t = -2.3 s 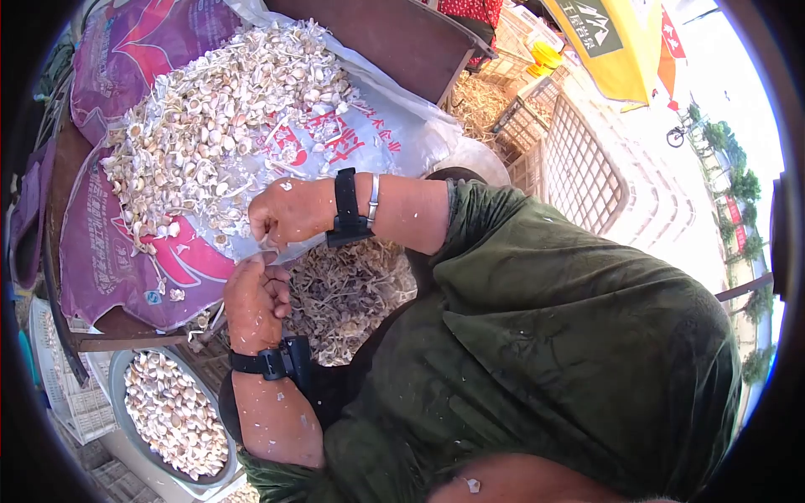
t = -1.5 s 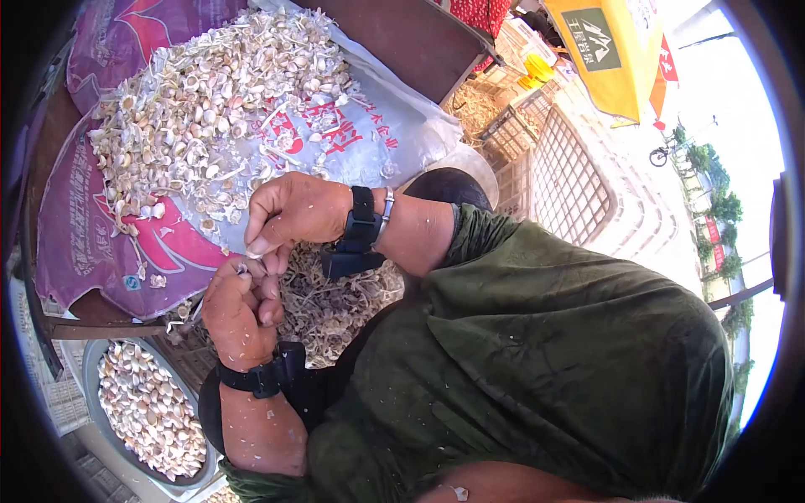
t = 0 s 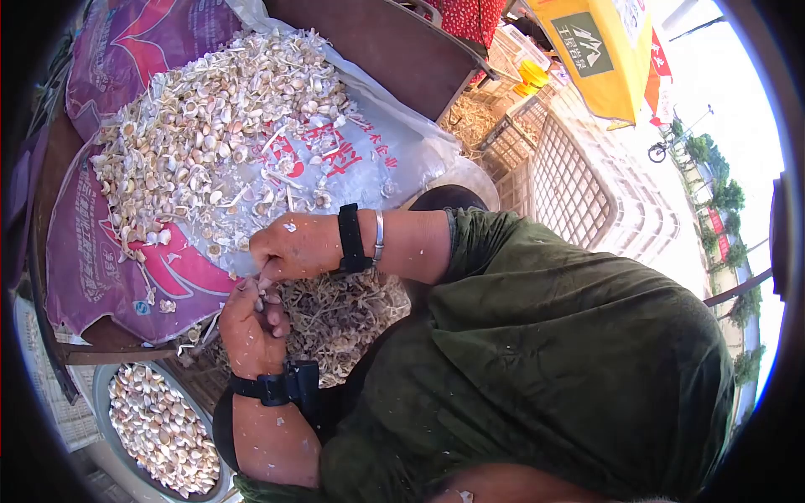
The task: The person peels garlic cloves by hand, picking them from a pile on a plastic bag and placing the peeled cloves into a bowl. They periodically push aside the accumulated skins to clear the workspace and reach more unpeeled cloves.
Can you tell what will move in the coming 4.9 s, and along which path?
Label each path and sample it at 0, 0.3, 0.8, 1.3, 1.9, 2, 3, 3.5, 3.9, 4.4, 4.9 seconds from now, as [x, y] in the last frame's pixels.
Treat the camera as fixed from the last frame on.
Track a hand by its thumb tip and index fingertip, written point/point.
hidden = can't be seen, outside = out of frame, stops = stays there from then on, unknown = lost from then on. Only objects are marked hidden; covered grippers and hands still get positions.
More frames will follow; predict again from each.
handful of garlic cloves: [262, 297] [255, 295] [265, 288] [266, 304] [223, 314] [220, 316] [222, 316] [247, 295] [237, 307] [217, 308] [231, 306]
garlic clove: hidden hidden hidden hidden hidden hidden [232, 225] [236, 242] [234, 275] hidden hidden
left hand: [248, 282]/[258, 281] [244, 279]/[248, 273] [251, 261]/[258, 263] [252, 281]/[259, 285] [207, 297]/[214, 289] [204, 299]/[211, 291] [208, 296]/[209, 287] [234, 265]/[239, 261] [219, 273]/[230, 269] [192, 282]/[208, 281] [211, 277]/[227, 280]
right hand: [271, 259]/[268, 252] [274, 189]/[261, 187] [274, 262]/[270, 255] [285, 289]/[288, 281] [217, 274]/[197, 224] [226, 288]/[202, 258] [235, 219]/[234, 221] [238, 235]/[242, 234] [248, 259]/[247, 260] [200, 189]/[198, 185] [245, 200]/[244, 199]

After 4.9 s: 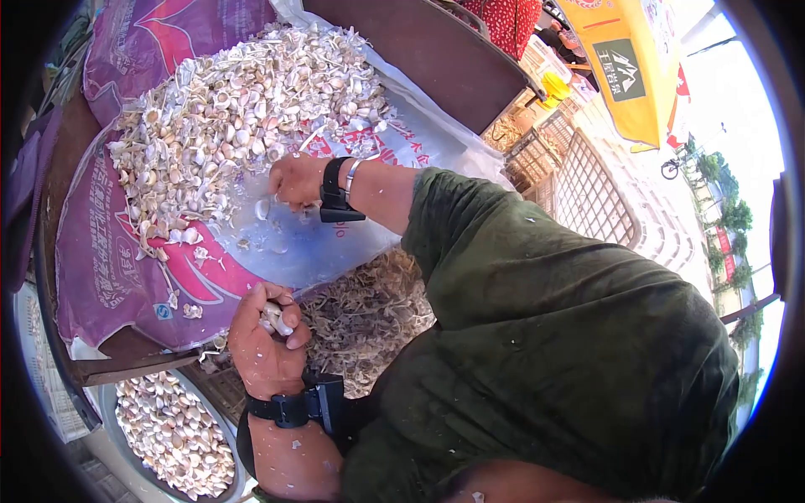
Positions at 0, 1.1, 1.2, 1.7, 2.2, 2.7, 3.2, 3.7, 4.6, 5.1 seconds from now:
handful of garlic cloves: [275, 321] [287, 304] [291, 310] [292, 307] [289, 305] [290, 305] [293, 301] [294, 313] [274, 297] [279, 300]
garlic clove: [262, 209] [416, 451] [418, 446] [429, 421] hidden hidden hidden hidden hidden hidden
garlic clove: hidden hidden hidden hidden hidden [266, 185] [389, 457] hidden hidden hidden
garlic clove: hidden hidden hidden hidden hidden hidden hidden hidden [265, 138] [268, 219]
left hand: [254, 288]/[272, 292] [276, 275]/[288, 275] [274, 279]/[288, 279] [278, 281]/[299, 280] [266, 280]/[292, 281] [272, 278]/[292, 281] [284, 287]/[299, 285] [272, 284]/[297, 292] [246, 280]/[277, 266] [253, 277]/[272, 261]
right hand: [283, 203]/[280, 201] [474, 457]/[403, 458] [517, 474]/[445, 501] [479, 423]/[415, 422] [265, 144]/[261, 144] [279, 194]/[270, 186] [407, 452]/[360, 460] [500, 501]/outside [281, 147]/[279, 145] [273, 217]/[276, 218]

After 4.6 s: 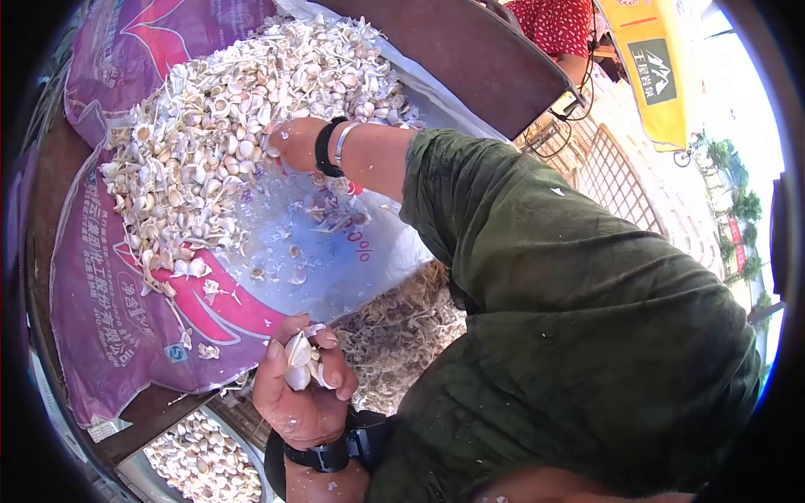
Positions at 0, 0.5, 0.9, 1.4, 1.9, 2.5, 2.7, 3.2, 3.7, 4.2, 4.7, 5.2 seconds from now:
handful of garlic cloves: [302, 361] [306, 351] [334, 372] [326, 426] outside hidden hidden hidden hidden hidden hidden hidden
handful of garlic cloves: hidden hidden hidden hidden hidden hidden hidden [364, 347] [308, 351] [324, 348] [332, 342] [339, 319]
garlic clove: [272, 148] [284, 258] [337, 358] [317, 409] hidden hidden hidden hidden hidden hidden hidden hidden
garlic clove: hidden hidden hidden hidden hidden hidden hidden hidden hidden hidden [280, 199] [328, 223]
left hand: [267, 343]/[301, 325] [274, 330]/[293, 308] [303, 341]/[328, 338] [291, 408]/[316, 399] [185, 497]/[184, 471] outside [233, 479]/[233, 450] [338, 328]/[357, 326] [294, 358]/[289, 346] [312, 348]/[308, 335] [318, 334]/[317, 322] [322, 302]/[324, 292]
right hand: [291, 158]/[288, 156] [290, 258]/[293, 254] [346, 346]/[339, 333] [338, 405]/[336, 386] [389, 318]/[375, 303] [330, 220]/[319, 210] [342, 235]/[331, 238] [372, 335]/[359, 328] [354, 274]/[341, 276] [253, 169]/[240, 164] [293, 214]/[269, 207] [335, 204]/[314, 219]

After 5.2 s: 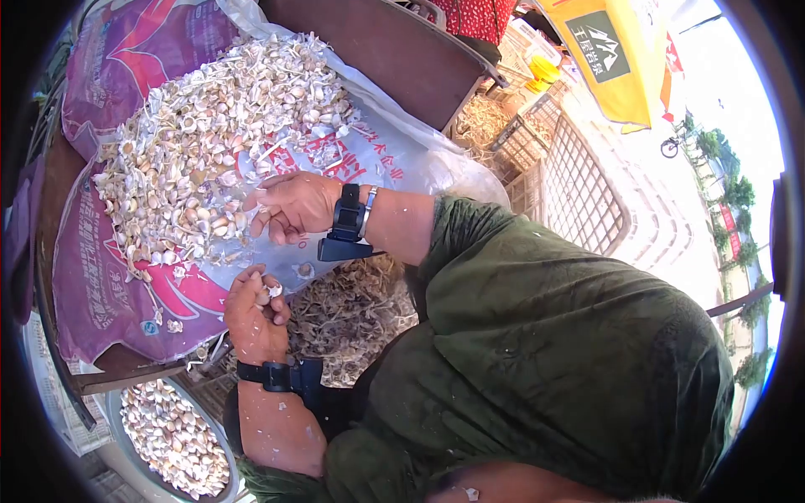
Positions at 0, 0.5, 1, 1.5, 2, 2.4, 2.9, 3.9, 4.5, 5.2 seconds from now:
handful of garlic cloves: [269, 293] [265, 306] [261, 320] [253, 325] [237, 320] [241, 324] [238, 340] [226, 324] [237, 321] [151, 458]
garlic clove: [258, 211] [265, 276] [261, 345] [275, 476] hidden hidden hidden hidden hidden hidden
left hand: [254, 277]/[258, 270] [247, 289]/[260, 281] [247, 303]/[254, 297] [229, 309]/[250, 301] [223, 306]/[239, 303] [222, 308]/[241, 310] [218, 314]/[236, 315] [207, 312]/[226, 298] [212, 305]/[232, 293] [142, 459]/[134, 415]
right hand: [260, 195]/[249, 209] [261, 254]/[249, 288] outside [314, 488]/[250, 471] [240, 181]/[228, 180] [207, 278]/[195, 271] outside [218, 219]/[216, 217] [219, 285]/[227, 285] [253, 214]/[256, 217]

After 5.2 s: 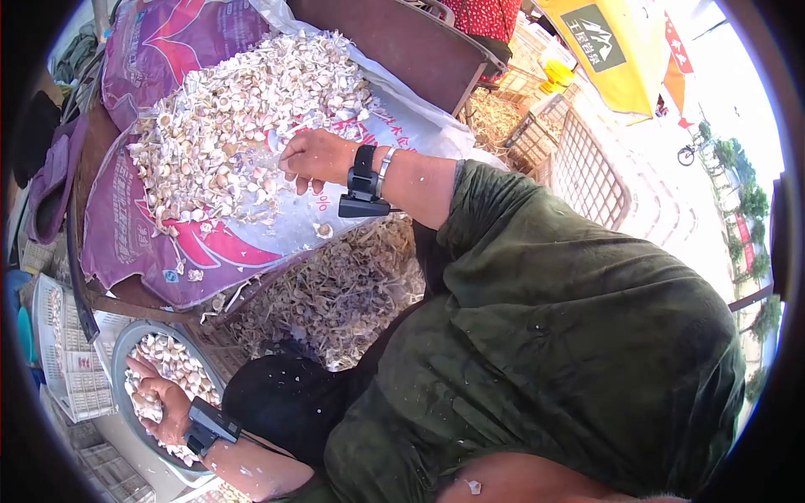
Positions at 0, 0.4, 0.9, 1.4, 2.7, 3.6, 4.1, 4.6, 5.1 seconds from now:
handful of garlic cloves: hidden hidden hidden [266, 264] [248, 261] [239, 270] [233, 267] [241, 275] [251, 285]
left hand: [138, 405]/[139, 362] [166, 289]/[181, 261] [249, 249]/[264, 245] [244, 246]/[264, 245] [235, 269]/[257, 251] [225, 276]/[240, 246] [218, 269]/[235, 260] [191, 373]/[214, 355] [240, 289]/[260, 264]
right hand: [283, 167]/[285, 172] [269, 168]/[266, 167] [257, 174]/[259, 175] [271, 179]/[271, 180] [265, 197]/[262, 194] [254, 193]/[253, 195] [234, 194]/[239, 197] [234, 179]/[232, 177] [253, 179]/[254, 179]

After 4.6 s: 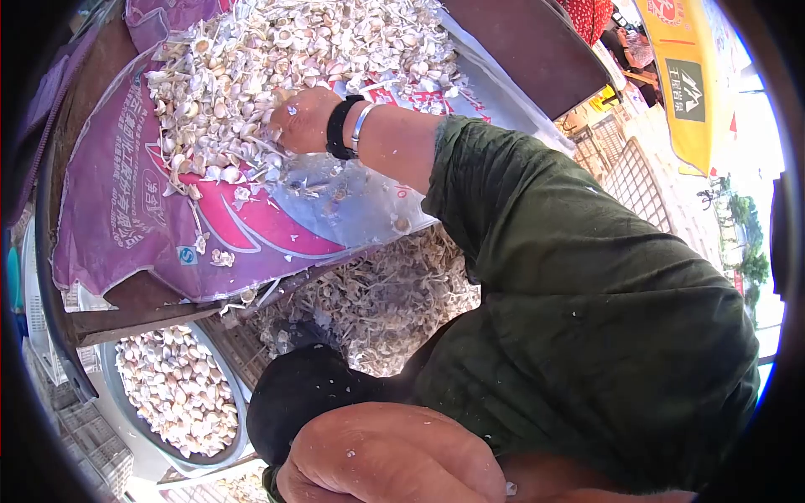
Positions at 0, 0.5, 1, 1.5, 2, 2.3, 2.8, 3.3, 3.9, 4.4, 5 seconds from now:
handful of garlic cloves: [369, 332] [396, 354] [335, 285] [354, 288] [349, 282] [346, 287] [341, 296] [349, 301] [324, 312] [317, 305] hidden
garlic clove: hidden hidden [299, 158] [314, 198] [343, 266] [372, 327] hidden hidden hidden hidden hidden
left hand: outside [374, 360]/[411, 321] [317, 272]/[335, 260] [334, 276]/[351, 268] [325, 262]/[349, 259] [321, 253]/[353, 246] [324, 263]/[346, 258] [328, 268]/[354, 269] [286, 274]/[317, 264] [294, 280]/[316, 275] [315, 284]/[325, 267]
right hand: [290, 136]/[285, 132] [316, 140]/[315, 140] [303, 161]/[299, 155] outside [614, 470]/[569, 465] [390, 312]/[370, 286] [319, 184]/[310, 176] outside [331, 267]/[319, 259] [279, 123]/[273, 120] [327, 319]/[292, 299]

